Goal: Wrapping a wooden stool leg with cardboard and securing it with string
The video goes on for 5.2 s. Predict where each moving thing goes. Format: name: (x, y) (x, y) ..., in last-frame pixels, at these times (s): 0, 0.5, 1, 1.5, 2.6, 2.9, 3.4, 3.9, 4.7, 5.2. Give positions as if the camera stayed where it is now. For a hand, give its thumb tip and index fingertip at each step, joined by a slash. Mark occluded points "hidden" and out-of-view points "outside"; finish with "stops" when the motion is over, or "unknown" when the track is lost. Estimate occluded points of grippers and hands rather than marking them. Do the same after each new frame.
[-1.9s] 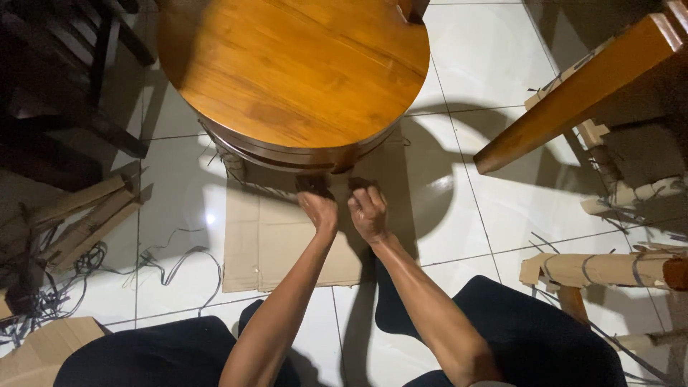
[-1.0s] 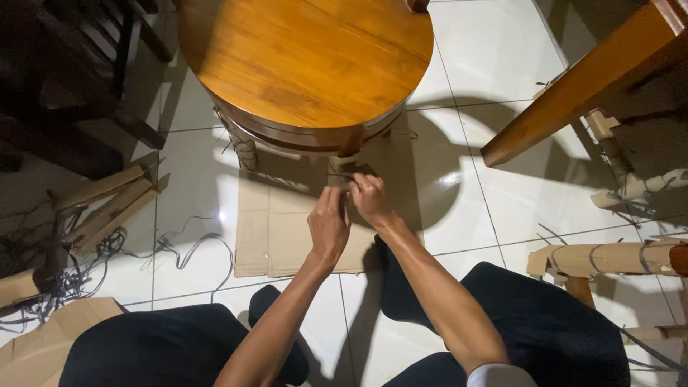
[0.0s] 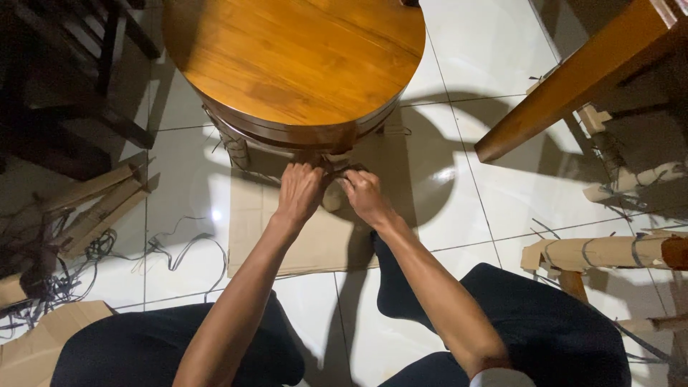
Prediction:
left hand: (318, 178)/(317, 180) (324, 179)/(317, 186) (333, 183)/(325, 178) (330, 187)/(327, 178) (328, 180)/(318, 190) (332, 184)/(333, 189) (318, 175)/(317, 174) (314, 176)/(315, 176) (329, 183)/(317, 185) (324, 182)/(323, 185)
right hand: (342, 180)/(345, 181) (343, 181)/(343, 180) (343, 180)/(342, 180) (339, 183)/(339, 180) (341, 181)/(344, 181) (342, 183)/(342, 185) (356, 178)/(354, 183) (362, 180)/(364, 177) (368, 178)/(380, 166) (348, 186)/(354, 180)

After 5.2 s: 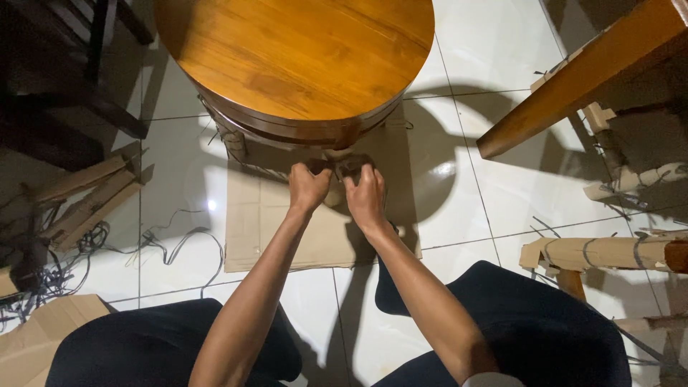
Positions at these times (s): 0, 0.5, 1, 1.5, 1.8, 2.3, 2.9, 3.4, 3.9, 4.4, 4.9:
left hand: (326, 176)/(324, 178) (329, 172)/(323, 173) (329, 169)/(327, 175) (325, 173)/(325, 178) (327, 172)/(324, 173) (324, 173)/(324, 178) (324, 177)/(322, 178) (325, 175)/(325, 176) (323, 177)/(320, 176) (328, 173)/(315, 173) (320, 172)/(310, 171)
right hand: (350, 180)/(357, 174) (354, 173)/(355, 185) (335, 177)/(333, 184) (340, 176)/(346, 184) (343, 175)/(343, 186) (343, 182)/(342, 191) (337, 176)/(342, 189) (342, 178)/(347, 188) (343, 180)/(350, 188) (341, 175)/(341, 183) (349, 176)/(359, 177)

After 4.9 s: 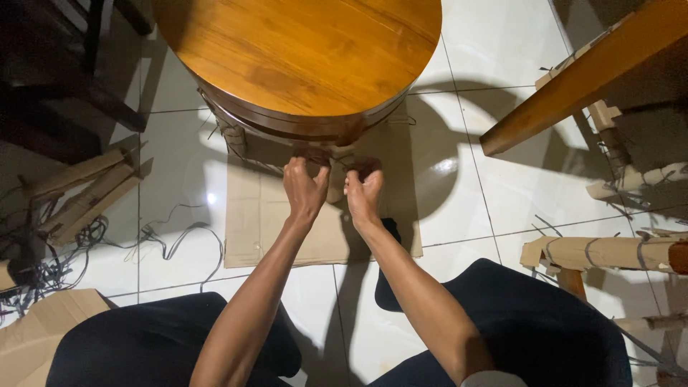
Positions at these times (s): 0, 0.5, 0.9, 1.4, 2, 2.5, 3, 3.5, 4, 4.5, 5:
black string piece: (338, 161) (344, 161) (350, 161) (356, 161) stops
black string piece: hidden hidden hidden (100, 246) (100, 246) (104, 248) (139, 228) (52, 226) outside (27, 272) (331, 238)
left hand: (322, 170)/(312, 170) (314, 192)/(312, 187) (195, 241)/(177, 237) (148, 257)/(123, 263) (160, 256)/(154, 250) (135, 248)/(127, 246) (154, 232)/(142, 232) (88, 230)/(69, 224) (18, 259)/(18, 264) (43, 262)/(50, 259) (323, 249)/(324, 252)
right hand: (351, 174)/(361, 176) (329, 191)/(325, 195) (248, 228)/(244, 229) (242, 237)/(239, 238) (250, 229)/(246, 228) (234, 258)/(222, 256) (255, 239)/(249, 240) (254, 229)/(246, 228) (268, 230)/(260, 230) (269, 230)/(262, 229) (341, 198)/(326, 199)

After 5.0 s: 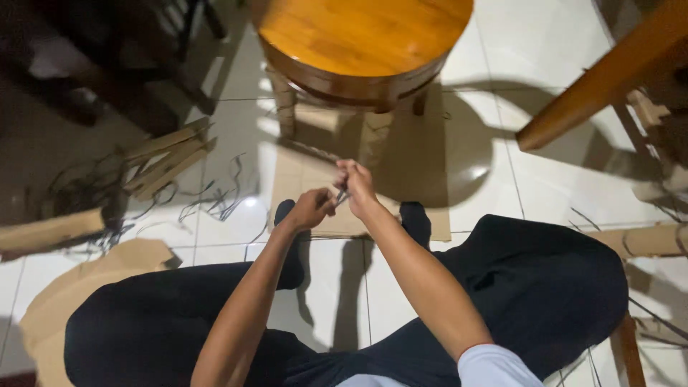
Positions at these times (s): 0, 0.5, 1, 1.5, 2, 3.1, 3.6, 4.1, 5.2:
black string piece: (340, 193) (391, 149) (391, 161) (355, 149) (361, 157) (365, 154) (365, 154) (364, 159) (366, 153)
left hand: (332, 204)/(333, 207) (345, 153)/(345, 150) (346, 160)/(338, 166) (347, 158)/(342, 164) (358, 166)/(354, 172) (361, 164)/(349, 164) (358, 160)/(350, 170) (346, 154)/(348, 153) (360, 154)/(354, 157)
right hand: (353, 163)/(340, 164) (399, 148)/(394, 149) (391, 167)/(392, 172) (379, 164)/(380, 170) (365, 159)/(366, 161) (371, 168)/(364, 161) (373, 166)/(368, 161) (381, 158)/(379, 161) (376, 167)/(372, 169)

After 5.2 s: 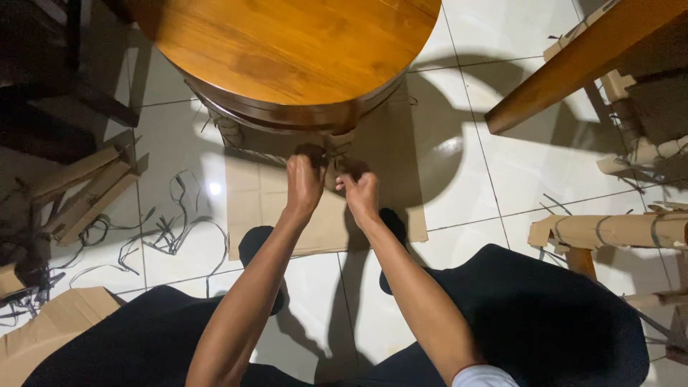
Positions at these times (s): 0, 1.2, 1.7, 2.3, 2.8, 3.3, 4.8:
black string piece: (332, 170) (332, 168) (334, 171) (335, 175) (328, 176) (334, 170) (350, 174)
left hand: (326, 169)/(319, 173) (320, 174)/(326, 173) (324, 171)/(327, 176) (326, 171)/(326, 178) (319, 169)/(323, 179) (325, 171)/(324, 175) (129, 247)/(128, 239)
right hand: (345, 179)/(341, 183) (342, 178)/(346, 191) (346, 176)/(347, 183) (341, 177)/(346, 180) (337, 181)/(342, 184) (347, 176)/(352, 196) (201, 242)/(198, 247)

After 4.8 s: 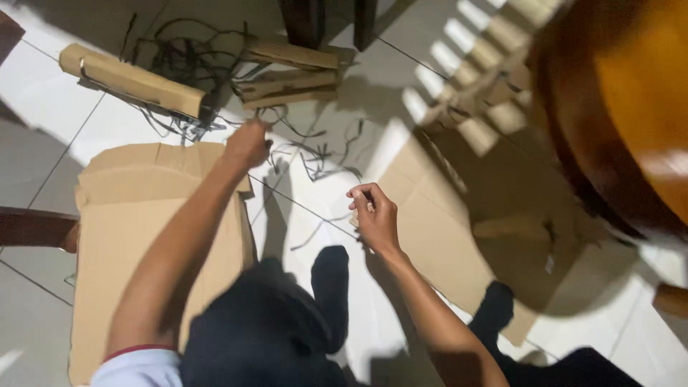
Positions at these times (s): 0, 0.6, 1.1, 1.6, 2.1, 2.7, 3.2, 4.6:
black string piece: (269, 128) (270, 130) (390, 202) (460, 219) (510, 216) (475, 206) (486, 233) (480, 234)
left hand: (271, 140)/(273, 131) (274, 128)/(276, 126) (365, 192)/(376, 189) (435, 186)/(435, 185) (492, 193)/(483, 192) (466, 206)/(455, 208) (487, 237)/(480, 235) (477, 221)/(478, 220)
right hand: (357, 193)/(351, 195) (363, 177)/(357, 179) (379, 201)/(406, 156) (491, 260)/(493, 251) (511, 206)/(508, 205) (485, 237)/(484, 241) (489, 235)/(488, 241) (493, 237)/(487, 240)

